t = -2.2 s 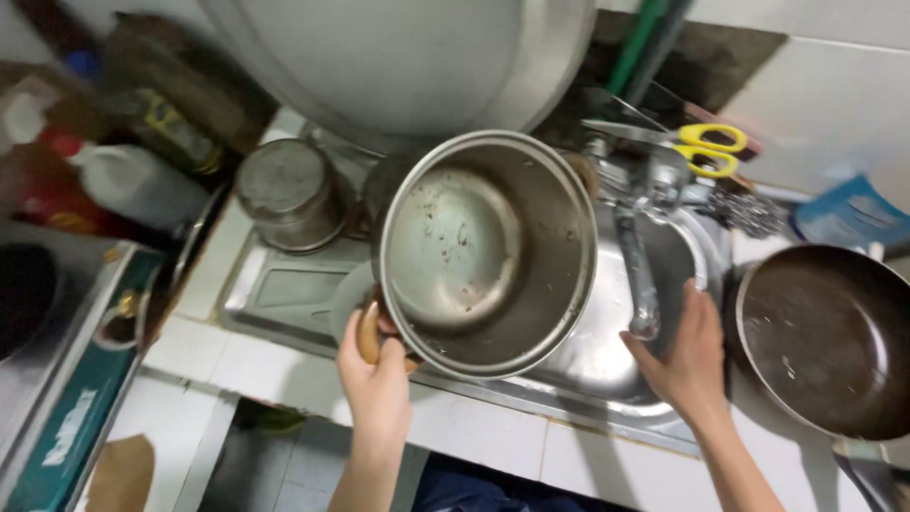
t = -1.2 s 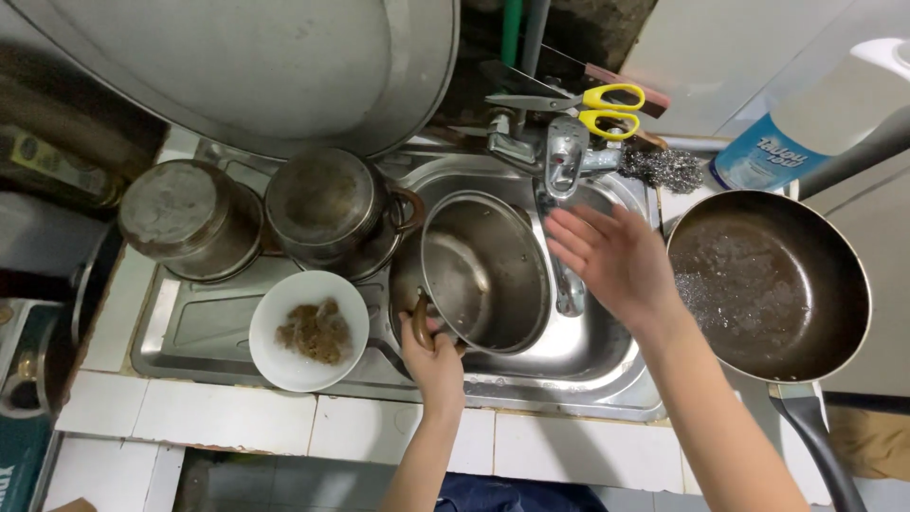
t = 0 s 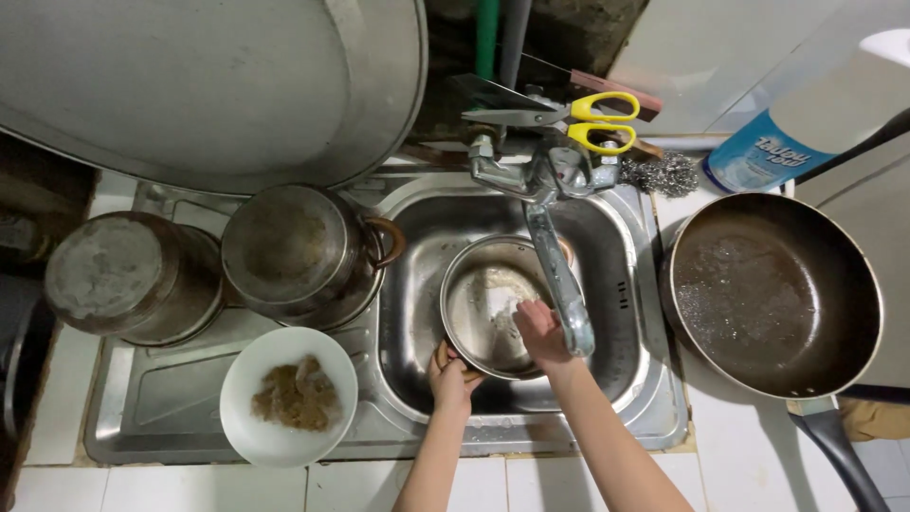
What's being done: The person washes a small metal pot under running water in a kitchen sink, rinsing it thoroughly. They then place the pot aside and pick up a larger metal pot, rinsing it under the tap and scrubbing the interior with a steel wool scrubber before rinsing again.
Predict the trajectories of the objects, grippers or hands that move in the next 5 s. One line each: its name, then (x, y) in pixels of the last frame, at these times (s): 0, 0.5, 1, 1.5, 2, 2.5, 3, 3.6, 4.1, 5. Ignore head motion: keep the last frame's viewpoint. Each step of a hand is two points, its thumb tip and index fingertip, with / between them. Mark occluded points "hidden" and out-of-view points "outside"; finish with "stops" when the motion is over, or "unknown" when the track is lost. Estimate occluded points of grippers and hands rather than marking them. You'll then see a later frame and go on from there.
chrome swivel faucet: (546, 228) (546, 228) (546, 228) (546, 228) (565, 206) (554, 233) (560, 251) (569, 239) (563, 244) (563, 244)
left hand: (465, 362)/(452, 336) (461, 365)/(427, 341) (566, 311)/(576, 307) (550, 316)/(560, 307) (503, 331)/(504, 310) (493, 336)/(494, 315) (596, 360)/(577, 326) (630, 342)/(589, 307) (571, 331)/(588, 322) (524, 351)/(532, 337)
right hand: (558, 306)/(540, 298) (547, 302)/(528, 298) (668, 377)/(645, 355) (666, 366)/(645, 343) (567, 191)/(637, 146) (579, 193)/(622, 138) (678, 353)/(694, 309) (683, 390)/(684, 356) (667, 412)/(661, 381) (643, 372)/(613, 356)

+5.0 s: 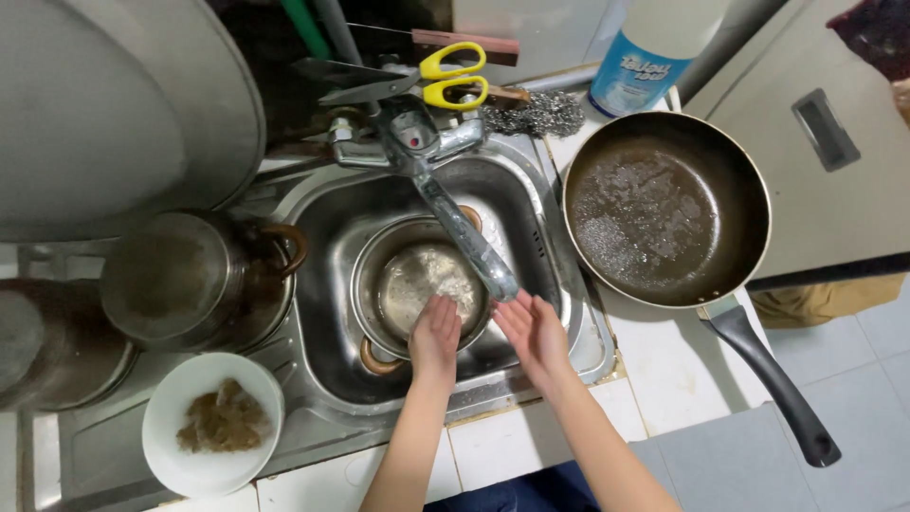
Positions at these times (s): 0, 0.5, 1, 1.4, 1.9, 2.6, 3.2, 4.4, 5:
steel pot with brown handles: (421, 289) (421, 289) (421, 289) (421, 289) (440, 285) (417, 290) (368, 294) (353, 294) (368, 305)
chrome swivel faucet: (435, 195) (435, 195) (435, 195) (435, 195) (435, 195) (417, 205) (424, 205) stops
left hand: (428, 308)/(438, 294) (463, 298)/(473, 287) (491, 277)/(501, 269) (379, 327)/(363, 304) (392, 350)/(376, 340) (372, 362)/(365, 353) (319, 353)/(318, 341) (343, 357)/(341, 339) (348, 365)/(347, 348)
right hand: (533, 296)/(506, 289) (550, 211)/(522, 237) (563, 208)/(525, 213) (499, 269)/(474, 262) (524, 296)/(503, 287) (491, 289)/(476, 278) (417, 238)/(408, 237) (407, 220)/(413, 234) (421, 246)/(406, 247)

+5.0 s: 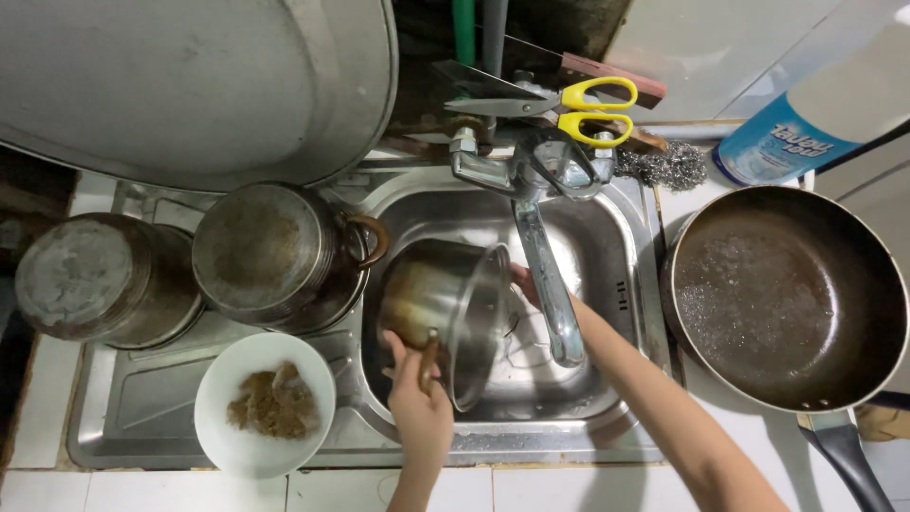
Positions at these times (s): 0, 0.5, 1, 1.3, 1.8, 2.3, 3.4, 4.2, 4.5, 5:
steel pot with brown handles: (446, 316) (499, 314) (512, 309) (529, 304) (516, 288) (505, 295) (519, 322) (476, 365) (454, 350) (442, 348)
chrome swivel faucet: (532, 228) (543, 227) (528, 225) (539, 220) (539, 220) (569, 221) (590, 226) (583, 247) stops
left hand: (432, 379)/(435, 362) (446, 378)/(442, 351) (465, 376)/(453, 342) (472, 347)/(468, 334) (474, 340)/(454, 318) (476, 359)/(476, 339) (470, 361)/(459, 341) (395, 430)/(398, 400) (398, 436)/(404, 418) (441, 471)/(446, 454)
right hand: (522, 271)/(503, 267) (604, 326)/(572, 315) (534, 319)/(492, 305) (496, 313)/(468, 295) (622, 289)/(598, 303) (628, 222)/(643, 158) (636, 350)/(637, 335) (582, 297)/(563, 293) (566, 277)/(539, 283) (534, 235)/(498, 250)

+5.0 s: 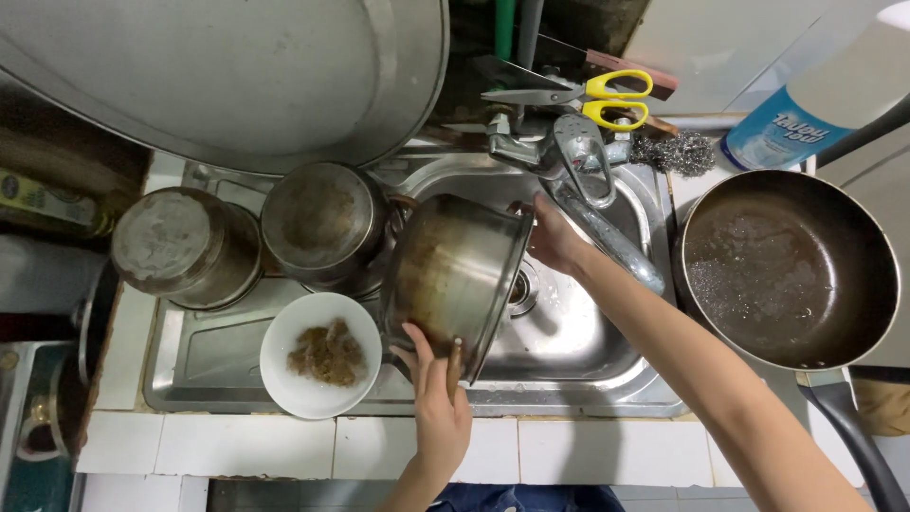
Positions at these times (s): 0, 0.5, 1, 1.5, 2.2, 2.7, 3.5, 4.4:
steel pot with brown handles: (455, 284) (472, 288) (493, 295) (489, 300) (466, 297) (468, 296) (468, 290) (495, 263)
brown soapy scrubbing cloth: (327, 353) (327, 353) (327, 353) (328, 361) (330, 371) (352, 370) (356, 341) (449, 319)
left hand: (452, 379)/(457, 364) (463, 375)/(461, 378) (459, 356)/(457, 342) (462, 354)/(437, 313) (446, 342)/(446, 328) (449, 341)/(448, 316) (449, 339)/(447, 322) (454, 330)/(437, 293)
right hand: (538, 189)/(506, 207) (540, 190)/(508, 204) (571, 237)/(559, 244) (322, 397)/(295, 380) (294, 378)/(285, 359) (317, 389)/(301, 357) (328, 371)/(314, 332) (427, 299)/(423, 283)

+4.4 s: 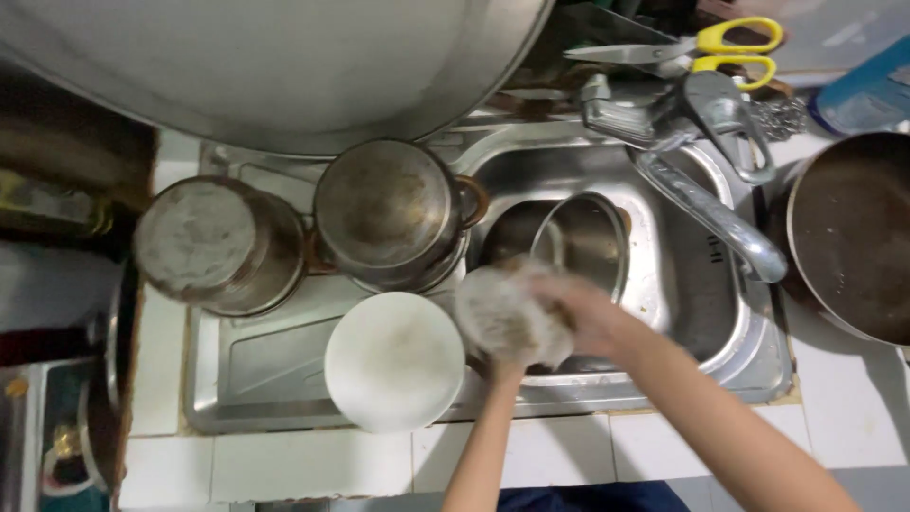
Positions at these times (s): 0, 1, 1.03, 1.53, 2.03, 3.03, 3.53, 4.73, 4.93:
steel pot with brown handles: (563, 249) (588, 254) (588, 253) (601, 268) (602, 254) (601, 249) stops
brown soapy scrubbing cloth: (512, 313) (572, 256) (571, 256) (585, 258) (598, 260) (623, 248) (600, 273) (572, 292) (607, 302)
left hand: (517, 325)/(496, 283) (533, 310)/(525, 264) (532, 310)/(525, 263) (534, 317)/(539, 270) (536, 303)/(547, 266) (536, 298)/(547, 277) (541, 289)/(554, 266) (543, 290)/(547, 254) (540, 291)/(548, 267)
right hand: (526, 300)/(509, 279) (533, 245)/(521, 262) (532, 247)/(521, 263) (570, 289)/(566, 270) (543, 288)/(548, 272) (597, 264)/(598, 251) (584, 287)/(582, 269) (567, 301)/(571, 292) (611, 322)/(597, 299)

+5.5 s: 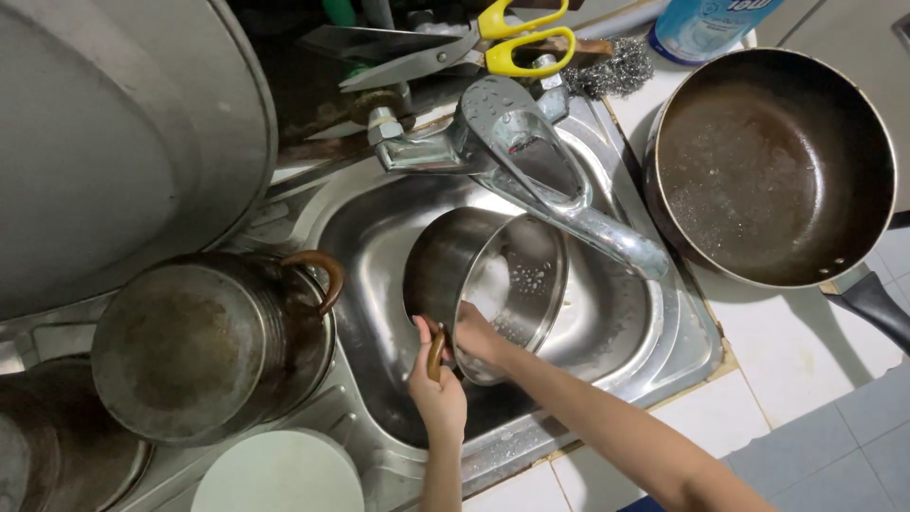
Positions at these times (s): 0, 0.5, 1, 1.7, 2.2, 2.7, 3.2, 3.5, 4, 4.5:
steel pot with brown handles: (486, 290) (488, 291) (488, 293) (482, 295) (475, 288) (486, 282) (513, 268) (525, 284) (510, 284) (483, 291)
brown soapy scrubbing cloth: (501, 315) (491, 295) (535, 260) (520, 261) (420, 296) (431, 319) (498, 338) (531, 348) (521, 331) (494, 331)
left hand: (442, 370)/(427, 320) (449, 372)/(441, 333) (445, 372)/(445, 342) (441, 372)/(420, 322) (452, 379)/(431, 343) (461, 385)/(456, 382) (417, 206)/(425, 208) (429, 201)/(433, 220) (444, 234)/(449, 241) (436, 256)/(426, 274)
right hand: (430, 320)/(430, 325) (479, 317)/(469, 299) (522, 293)/(522, 276) (507, 289)/(503, 274) (410, 297)/(413, 290) (436, 343)/(430, 311) (516, 359)/(489, 340) (560, 374)/(520, 357) (543, 352)/(523, 348) (525, 365)/(485, 340)

